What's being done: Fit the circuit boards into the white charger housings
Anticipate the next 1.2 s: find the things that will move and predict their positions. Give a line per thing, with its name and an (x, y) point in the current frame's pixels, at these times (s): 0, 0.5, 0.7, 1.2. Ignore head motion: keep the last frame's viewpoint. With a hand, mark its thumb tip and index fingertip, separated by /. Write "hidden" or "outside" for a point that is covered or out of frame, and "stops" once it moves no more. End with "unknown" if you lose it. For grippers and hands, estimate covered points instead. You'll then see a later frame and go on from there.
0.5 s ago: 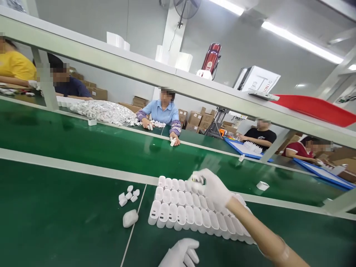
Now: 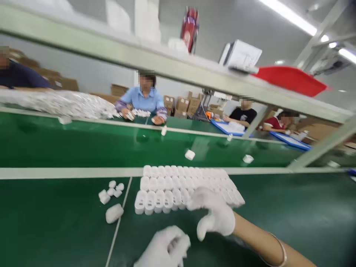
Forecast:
left hand: (190, 236)/(189, 251) (195, 260)/outside (195, 260)/outside (190, 260)/outside
right hand: (183, 216)/(187, 202) outside/(197, 255) outside/(197, 252) outside/(198, 254)

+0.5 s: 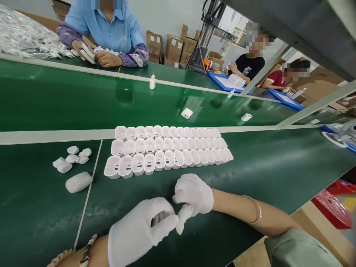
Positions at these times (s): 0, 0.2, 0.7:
left hand: (176, 215)/(171, 227) (175, 216)/(169, 231) (170, 217)/(164, 232)
right hand: (172, 235)/(180, 202) (170, 227)/(180, 199) (169, 234)/(181, 202)

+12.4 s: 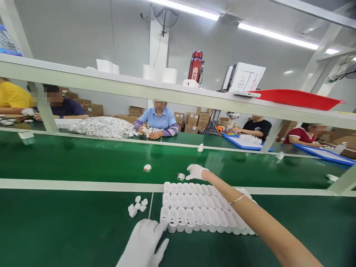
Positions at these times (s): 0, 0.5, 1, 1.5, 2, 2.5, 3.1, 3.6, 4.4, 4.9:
white charger housing: (165, 217) (154, 223) (166, 253) (165, 259) outside outside outside outside outside (171, 258)
circuit board with white pad: (181, 177) (187, 177) (183, 242) (178, 253) (178, 263) outside outside outside outside (169, 261)
left hand: (162, 238)/(167, 227) (156, 232)/(162, 225) (165, 256)/(168, 225) (165, 259)/(170, 230) outside/(166, 238) outside/(166, 235) outside/(174, 237) outside/(171, 235) outside/(160, 263) (156, 258)/(164, 230)
right hand: (187, 173)/(190, 172) (185, 183)/(184, 176) (188, 250)/(182, 231) (184, 258)/(180, 252) (190, 266)/outside outside/(171, 248) outside outside outside outside/(171, 265)

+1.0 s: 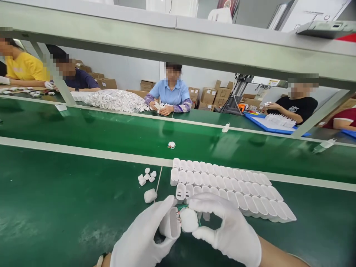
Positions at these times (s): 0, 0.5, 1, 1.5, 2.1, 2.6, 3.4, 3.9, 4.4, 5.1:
white charger housing: (170, 223) (168, 229) (170, 232) (168, 234) outside outside outside (176, 227) (197, 204) (240, 157)
circuit board with white pad: (188, 220) (182, 227) (182, 232) (178, 236) outside outside outside (173, 226) hidden hidden
white charger housing: (175, 177) (175, 177) (175, 177) (175, 177) (175, 177) (175, 177) (175, 177) (175, 177) (175, 177) (166, 180)
circuit board with white pad: (171, 145) (171, 145) (171, 145) (171, 145) (171, 145) (171, 145) (171, 145) (171, 145) (171, 145) (261, 160)
left hand: (169, 225)/(173, 200) (169, 228)/(175, 205) (163, 237)/(171, 209) (167, 239)/(172, 207) outside/(179, 209) outside/(176, 207) outside/(166, 222) (162, 219)/(171, 199) (164, 187)/(171, 176) (162, 187)/(166, 179)
right hand: (194, 227)/(188, 211) (188, 232)/(185, 229) (194, 237)/(194, 240) (186, 247)/(175, 219) (175, 266)/outside (185, 256)/(169, 257) (181, 264)/(169, 263) (183, 244)/(174, 236) unknown

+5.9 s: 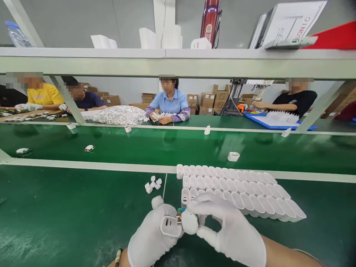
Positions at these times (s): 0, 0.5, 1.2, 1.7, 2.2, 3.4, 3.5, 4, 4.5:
white charger housing: (171, 226) (173, 234) (175, 233) (175, 228) (177, 231) (188, 250) (184, 243) (188, 263) (191, 263)
circuit board with white pad: (189, 221) (182, 243) (179, 242) (175, 235) (175, 240) (176, 262) (172, 255) outside outside
left hand: (174, 223)/(176, 227) (173, 222)/(174, 199) (171, 221)/(175, 203) (169, 218)/(174, 200) (170, 220)/(178, 204) (188, 254)/(197, 240) (188, 243)/(190, 244) (192, 263)/(195, 245) (194, 263)/(197, 251)
right hand: (197, 228)/(185, 214) (194, 248)/(184, 231) (195, 246)/(183, 236) (195, 257)/(185, 213) (198, 252)/(190, 235) outside/(168, 229) (185, 265)/(170, 237) (191, 263)/(180, 263) (183, 258)/(178, 261)

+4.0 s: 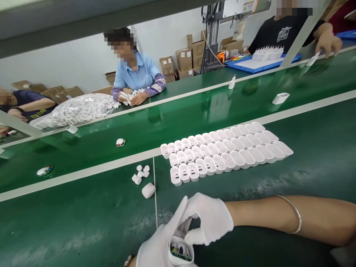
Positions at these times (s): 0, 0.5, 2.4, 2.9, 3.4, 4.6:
white charger housing: (181, 251) (186, 246) (194, 113) (219, 105) stops
white charger housing: (165, 151) (165, 151) (165, 151) (151, 172) (169, 197) (177, 208)
circuit board with white pad: (120, 142) (120, 142) (120, 142) (120, 142) (178, 141) (189, 206)
left hand: (189, 240)/(191, 220) (191, 238)/(194, 223) (157, 172)/(158, 158) (152, 180)/(153, 168) (170, 200)/(161, 184) (178, 216)/(169, 195)
right hand: (189, 240)/(179, 243) (181, 236)/(178, 239) (178, 127)/(180, 126) (163, 128)/(162, 126) (178, 152)/(172, 145) (194, 223)/(199, 212)

